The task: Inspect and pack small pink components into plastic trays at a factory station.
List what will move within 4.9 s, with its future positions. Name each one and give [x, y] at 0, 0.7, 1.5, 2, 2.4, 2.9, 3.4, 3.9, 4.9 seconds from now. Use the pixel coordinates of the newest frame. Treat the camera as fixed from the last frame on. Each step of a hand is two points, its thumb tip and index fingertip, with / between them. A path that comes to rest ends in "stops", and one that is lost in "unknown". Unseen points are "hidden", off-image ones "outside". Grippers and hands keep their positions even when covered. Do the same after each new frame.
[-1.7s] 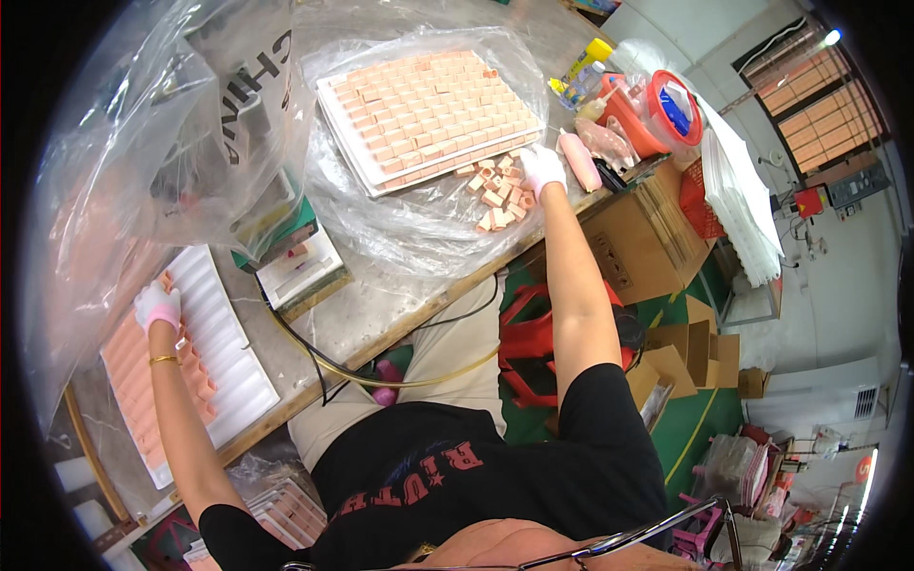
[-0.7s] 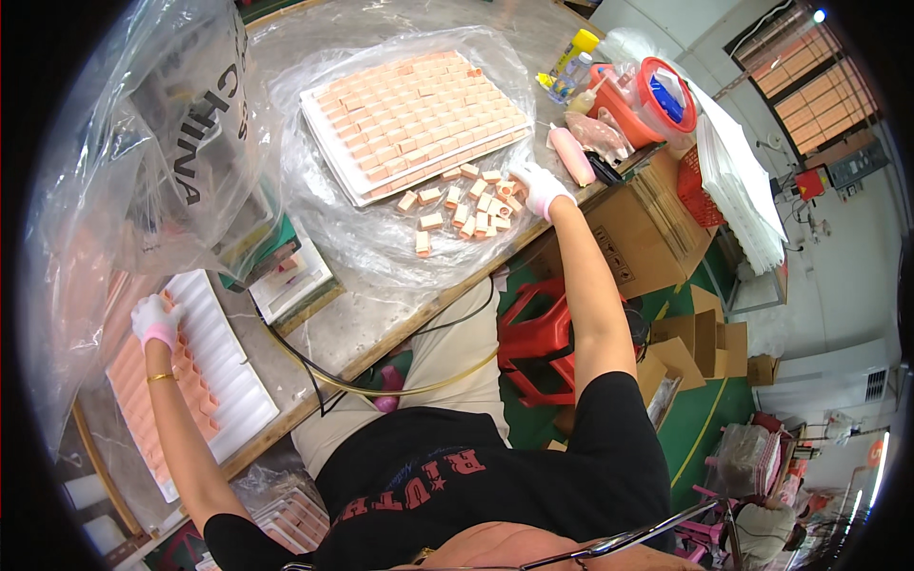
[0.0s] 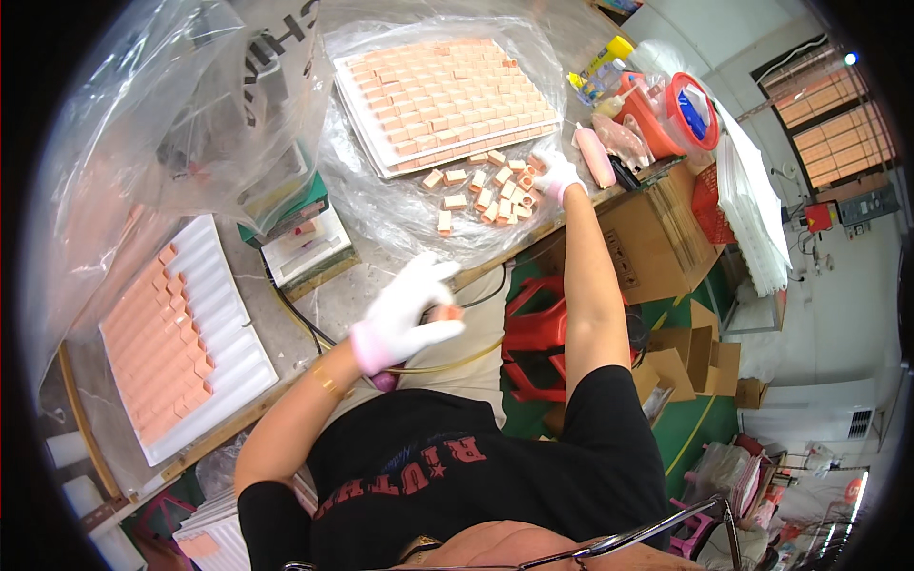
pink square sleeve: [444, 314] [437, 284] [430, 255] [350, 264] [337, 275] [319, 289] [328, 281] [310, 230] hidden
pink square insert: hidden hidden hidden hidden [516, 180] [334, 283] [339, 275] hidden hidden
pink square sleeve: hidden hidden hidden hidden hidden hidden hidden [179, 278] [315, 262]
left hand: [451, 330]/[446, 310] [522, 275]/[504, 270] [443, 268]/[430, 261] [357, 284]/[346, 256] [344, 291]/[332, 265] [322, 302]/[318, 269] [332, 299]/[317, 257] [183, 282]/[177, 276] [308, 261]/[309, 252]
right hand: [528, 183]/[533, 153] [476, 196]/[481, 173] [534, 186]/[531, 175] [510, 187]/[504, 176] [516, 182]/[516, 167] [351, 283]/[327, 269] [337, 298]/[332, 258] [300, 232]/[314, 204] [335, 268]/[317, 242]

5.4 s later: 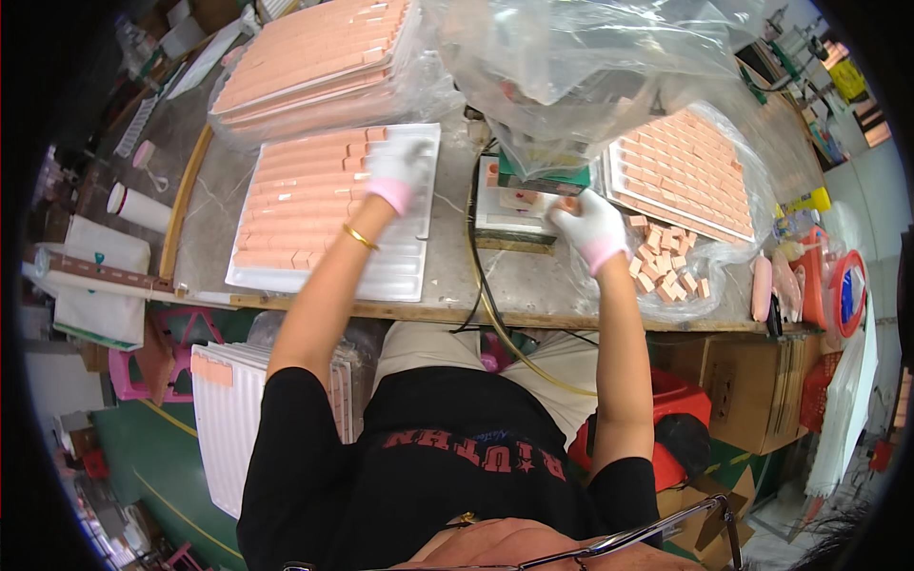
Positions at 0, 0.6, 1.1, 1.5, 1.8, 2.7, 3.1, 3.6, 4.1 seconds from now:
pink square sleeve: hidden [383, 121] [506, 232] [521, 235] [521, 239] [525, 195] [527, 197] hidden hidden
bunch of pink components: hidden hidden hidden hidden hidden [483, 161] [482, 161] [490, 170] [525, 204]
bunch of pink components: hidden hidden hidden hidden hidden hidden hidden [538, 197] [571, 224]
left hand: [430, 159]/[430, 144] [386, 128]/[380, 122] [505, 246]/[503, 222] [517, 248]/[524, 221] [515, 253]/[523, 219] [492, 190]/[472, 148] [490, 187]/[471, 146] [505, 189]/[484, 149] [537, 219]/[522, 180]
right hand: [555, 210]/[567, 211] [638, 222]/[641, 217] [626, 229]/[630, 223] [544, 251]/[540, 228] [529, 260]/[531, 230] [526, 207]/[535, 190] [528, 210]/[540, 193] [524, 208]/[542, 183] [549, 231]/[555, 205]

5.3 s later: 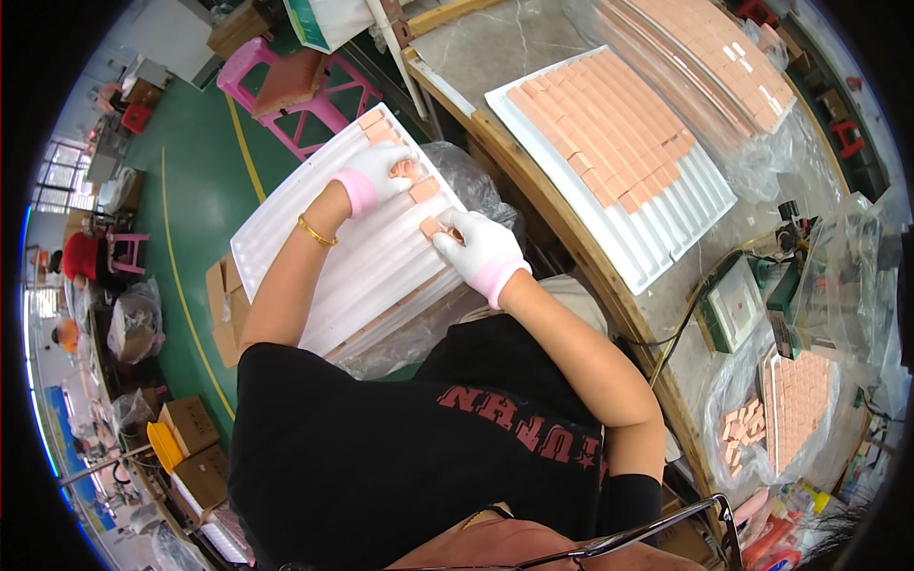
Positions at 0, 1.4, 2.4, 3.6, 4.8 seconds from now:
left hand: [406, 182]/[413, 159] [414, 175]/[404, 167] [324, 113]/[333, 102] [464, 300]/[472, 285] [462, 299]/[474, 250]
right hand: [441, 238]/[441, 222] [441, 220]/[440, 190] [472, 211]/[480, 175] [709, 384]/[722, 361] [700, 384]/[716, 363]

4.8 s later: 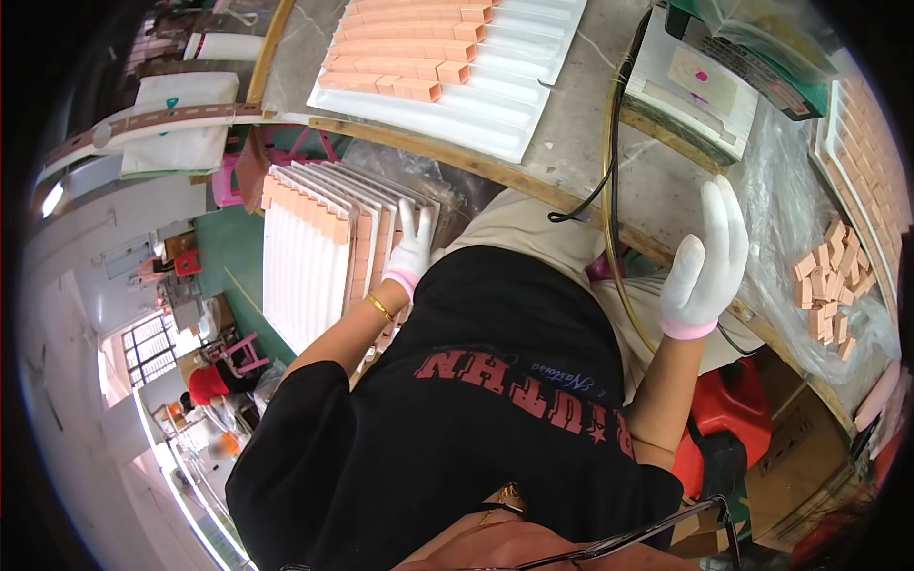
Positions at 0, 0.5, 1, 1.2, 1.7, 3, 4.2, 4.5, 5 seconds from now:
pink square sleeve: hidden hidden hidden [435, 89] [429, 84] [672, 130] hidden hidden hidden
pink square insert: hidden hidden hidden hidden [823, 284] [755, 174] hidden hidden hidden
pink square sleeve: hidden hidden hidden hidden hidden [449, 66] [457, 66] [457, 70] [632, 116]
pink square insert: hidden hidden hidden hidden hidden hidden hidden [819, 245] [677, 134]
left hand: [440, 251]/[421, 204] [436, 247]/[399, 205] [432, 235]/[396, 193] [437, 150]/[438, 126] [415, 93]/[424, 71] [659, 149]/[682, 116] [455, 76]/[459, 62] [456, 76]/[462, 63] [629, 135]/[645, 101]
right hand: [691, 233]/[710, 185] [691, 231]/[711, 184] [691, 226]/[710, 180] [698, 237]/[717, 195] [810, 275]/[831, 269] [747, 186]/[766, 164] [805, 183]/[816, 182] [817, 244]/[825, 246] [670, 151]/[686, 110]

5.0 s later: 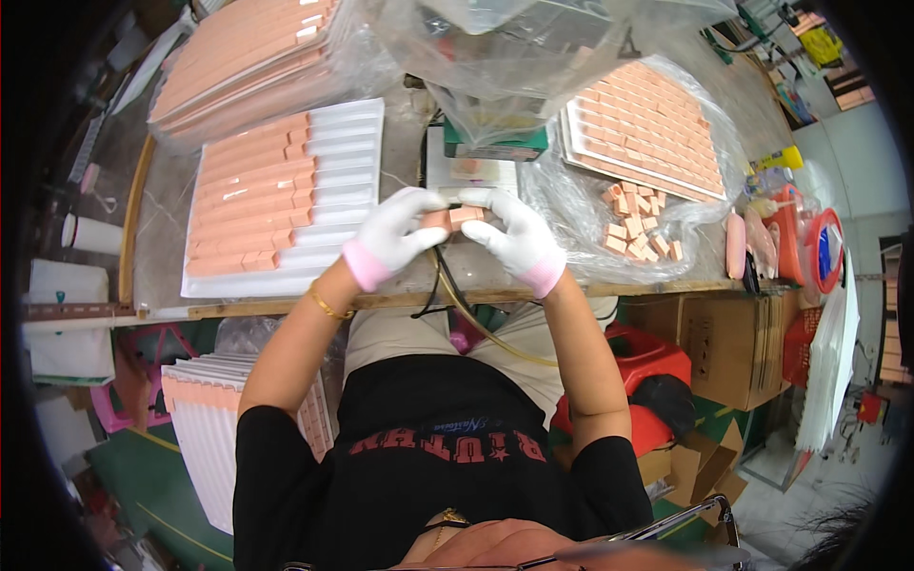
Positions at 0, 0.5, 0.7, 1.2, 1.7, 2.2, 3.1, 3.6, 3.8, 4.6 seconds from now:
pink square sleeve: [436, 221] [461, 216] [501, 173] hidden hidden hidden hidden hidden hidden hidden
pink square sleeve: hidden hidden hidden [299, 205] [464, 216] [495, 170] hidden hidden hidden hidden
pink square insert: hidden hidden hidden [604, 189] [487, 213] hidden hidden hidden hidden hidden
pink square sleeve: hidden hidden hidden hidden hidden hidden [471, 211] [485, 217] [508, 170] hidden
pink square insert: hidden hidden hidden hidden hidden hidden [533, 190] [498, 214] hidden hidden
left hand: [436, 234]/[437, 205] [448, 243]/[446, 181] [324, 226]/[324, 206] [305, 222]/[306, 196] [464, 234]/[469, 201] [324, 208]/[328, 193] [453, 212]/[468, 193] [465, 206]/[476, 193] [405, 185]/[402, 159] [399, 191]/[408, 173]
right hand: [466, 229]/[465, 196] [470, 225]/[479, 200] [492, 175]/[511, 166] [596, 189]/[612, 178] [482, 228]/[484, 196] [488, 175]/[501, 159] [535, 204]/[545, 186] [489, 233]/[491, 202] [507, 180]/[521, 169] [571, 197]/[578, 187]

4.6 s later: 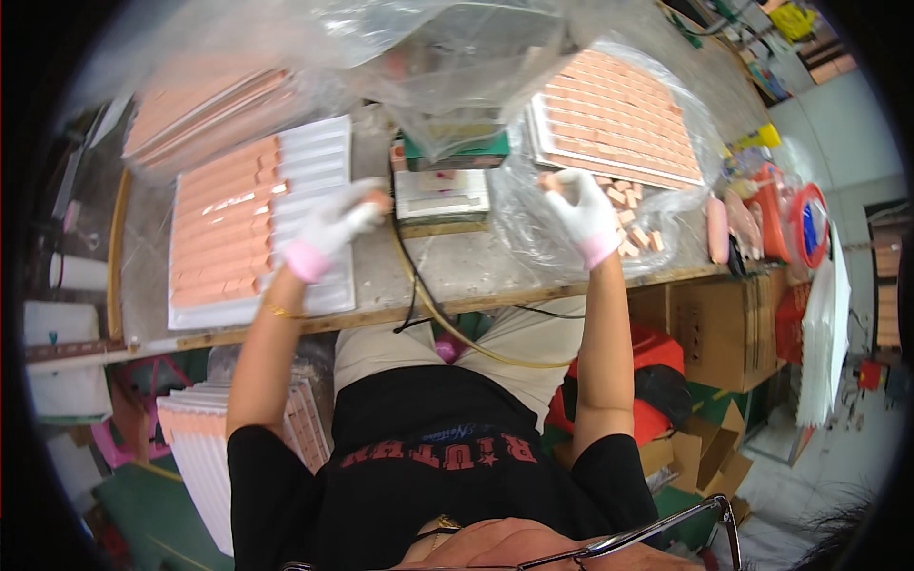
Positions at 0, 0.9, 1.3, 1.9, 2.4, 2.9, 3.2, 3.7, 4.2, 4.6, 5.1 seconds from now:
pink square sleeve: [378, 201] [463, 176] hidden hidden hidden hidden hidden hidden hidden hidden hidden
pink square insert: [548, 183] [462, 171] hidden hidden hidden hidden hidden hidden hidden hidden hidden
bunch of pink components: hidden [397, 156] [400, 152] [406, 151] [376, 216] [218, 456] [226, 457] [217, 446] [214, 442] [225, 444] [225, 444]
bunch of pink components: hidden hidden [451, 175] [447, 165] [422, 217] [262, 414] [258, 430] [252, 455] [247, 457] [256, 451] [256, 451]
left hand: [371, 207]/[379, 188] [408, 179]/[389, 150] [408, 180]/[391, 150] [427, 165]/[412, 135] [403, 234]/[391, 203] [237, 446]/[224, 437] [241, 449]/[234, 443] [228, 439]/[225, 441] [219, 434]/[209, 430] [209, 469]/[198, 456] [217, 467]/[198, 458]
right hand: [545, 197]/[551, 186] [456, 185]/[472, 179] [448, 183]/[455, 170] [433, 182]/[436, 167] [408, 246]/[404, 206] [261, 428]/[254, 411] [281, 481]/[264, 476] [274, 466]/[242, 451] [265, 466]/[246, 453] [240, 429]/[222, 426] [241, 418]/[225, 395]

